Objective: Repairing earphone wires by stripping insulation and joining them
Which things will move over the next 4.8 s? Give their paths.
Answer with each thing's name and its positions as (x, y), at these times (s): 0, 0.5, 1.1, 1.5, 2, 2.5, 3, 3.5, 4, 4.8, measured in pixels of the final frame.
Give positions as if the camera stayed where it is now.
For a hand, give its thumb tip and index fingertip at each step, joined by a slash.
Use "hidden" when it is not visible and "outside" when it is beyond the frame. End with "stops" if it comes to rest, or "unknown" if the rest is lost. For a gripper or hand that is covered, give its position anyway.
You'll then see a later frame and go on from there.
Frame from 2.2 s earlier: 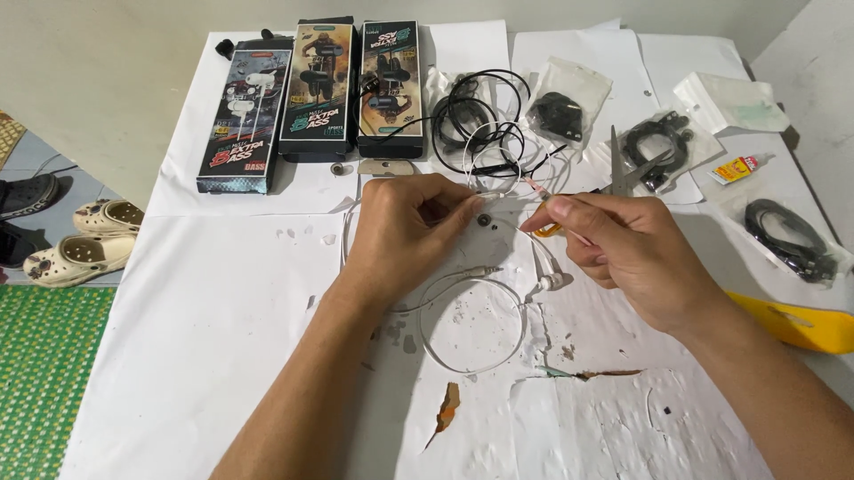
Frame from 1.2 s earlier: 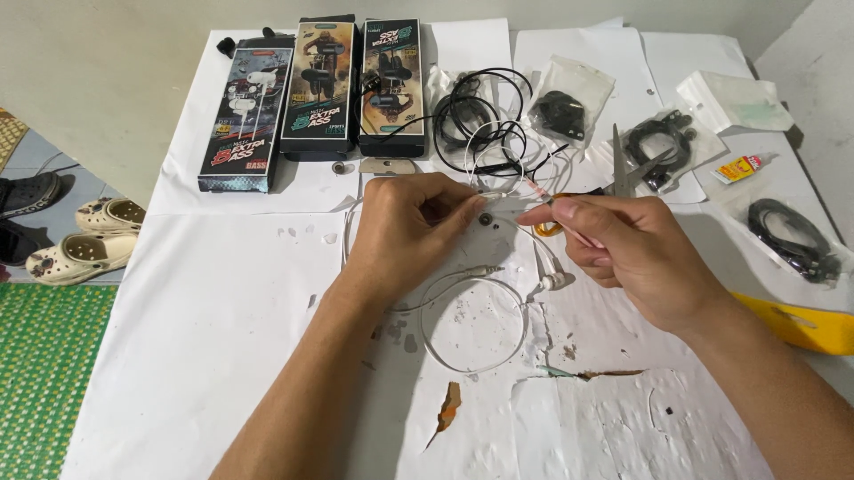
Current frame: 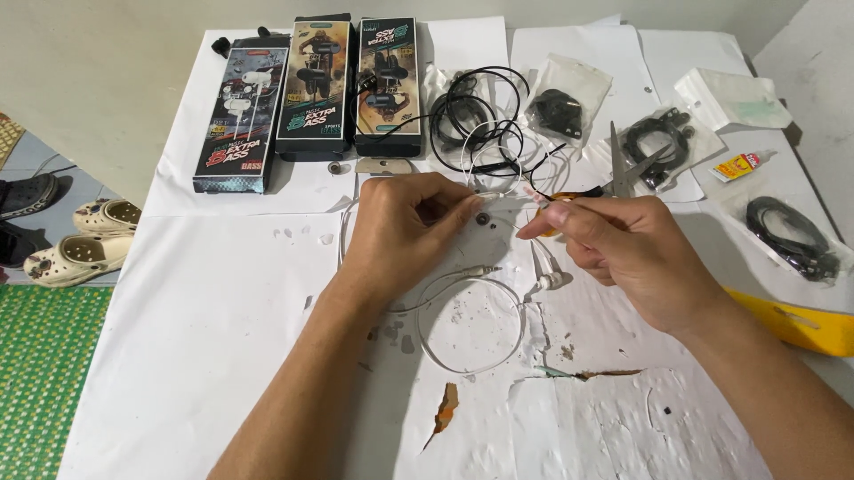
pink craft knife: (547, 204) (547, 203) (550, 203) (554, 209) (551, 206) (532, 233) (431, 229) (574, 242) (601, 240) (574, 219)
white wired earphones: (476, 247) (477, 246) (476, 247) (474, 247) (458, 254) (453, 262) (452, 276) (458, 268) stops
small round earphone driver: hidden hidden hidden hidden hidden hidden hidden (508, 288) (529, 298) (524, 260)
left hand: (477, 202)/(476, 201) (478, 202)/(476, 204) (478, 202)/(476, 202) (477, 200)/(475, 200) (396, 134)/(401, 138) (367, 125)/(373, 136) (401, 160)/(402, 163) (405, 161)/(407, 161) (409, 163)/(411, 162) (424, 190)/(426, 171)
right hand: (556, 209)/(523, 231) (556, 213)/(532, 205) (557, 211)/(524, 217) (565, 216)/(528, 216) (548, 220)/(524, 209) (488, 249)/(488, 239) (417, 231)/(419, 240) (519, 290)/(588, 280) (547, 303)/(596, 281) (534, 257)/(524, 251)

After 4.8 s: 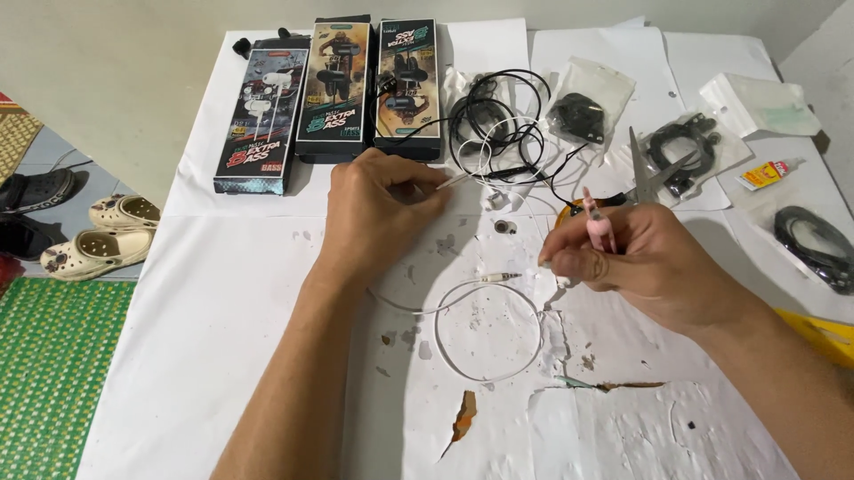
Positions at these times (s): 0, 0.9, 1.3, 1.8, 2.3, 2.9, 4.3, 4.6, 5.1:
pink craft knife: (598, 227) (598, 188) (609, 187) (599, 198) (600, 198) (575, 191) (554, 215) stops
white wired earphones: (478, 276) (508, 283) stops
small round earphone driver: (544, 268) (546, 216) (544, 212) (542, 214) (540, 212) (531, 191) (540, 203) stops
left hand: (444, 194)/(446, 175) (548, 232)/(554, 211) (540, 222)/(547, 217) (541, 219)/(543, 203) (539, 222)/(557, 193) (519, 203)/(518, 181) (532, 213)/(533, 192) (534, 221)/(534, 196) (537, 222)/(533, 190)
right hand: (556, 265)/(545, 258) (556, 218)/(542, 213) (553, 221)/(547, 210) (547, 229)/(541, 215) (558, 225)/(540, 212) (576, 207)/(534, 170) (556, 234)/(555, 252) (555, 240)/(566, 264) (558, 236)/(572, 260)

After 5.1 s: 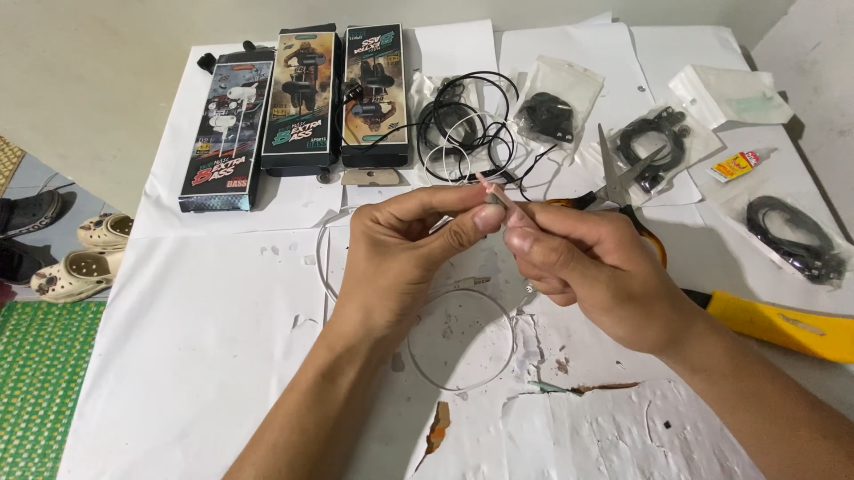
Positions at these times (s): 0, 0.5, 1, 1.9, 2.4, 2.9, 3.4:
left hand: (494, 224)/(491, 192) (488, 213)/(501, 177) (485, 209)/(490, 191) (486, 211)/(474, 173) (481, 211)/(468, 173) (485, 212)/(469, 179) (491, 219)/(491, 191)
right hand: (519, 237)/(535, 260) (523, 223)/(516, 237) (524, 224)/(495, 214) (521, 233)/(497, 185) (517, 238)/(503, 184) (512, 243)/(498, 190) (514, 248)/(550, 276)

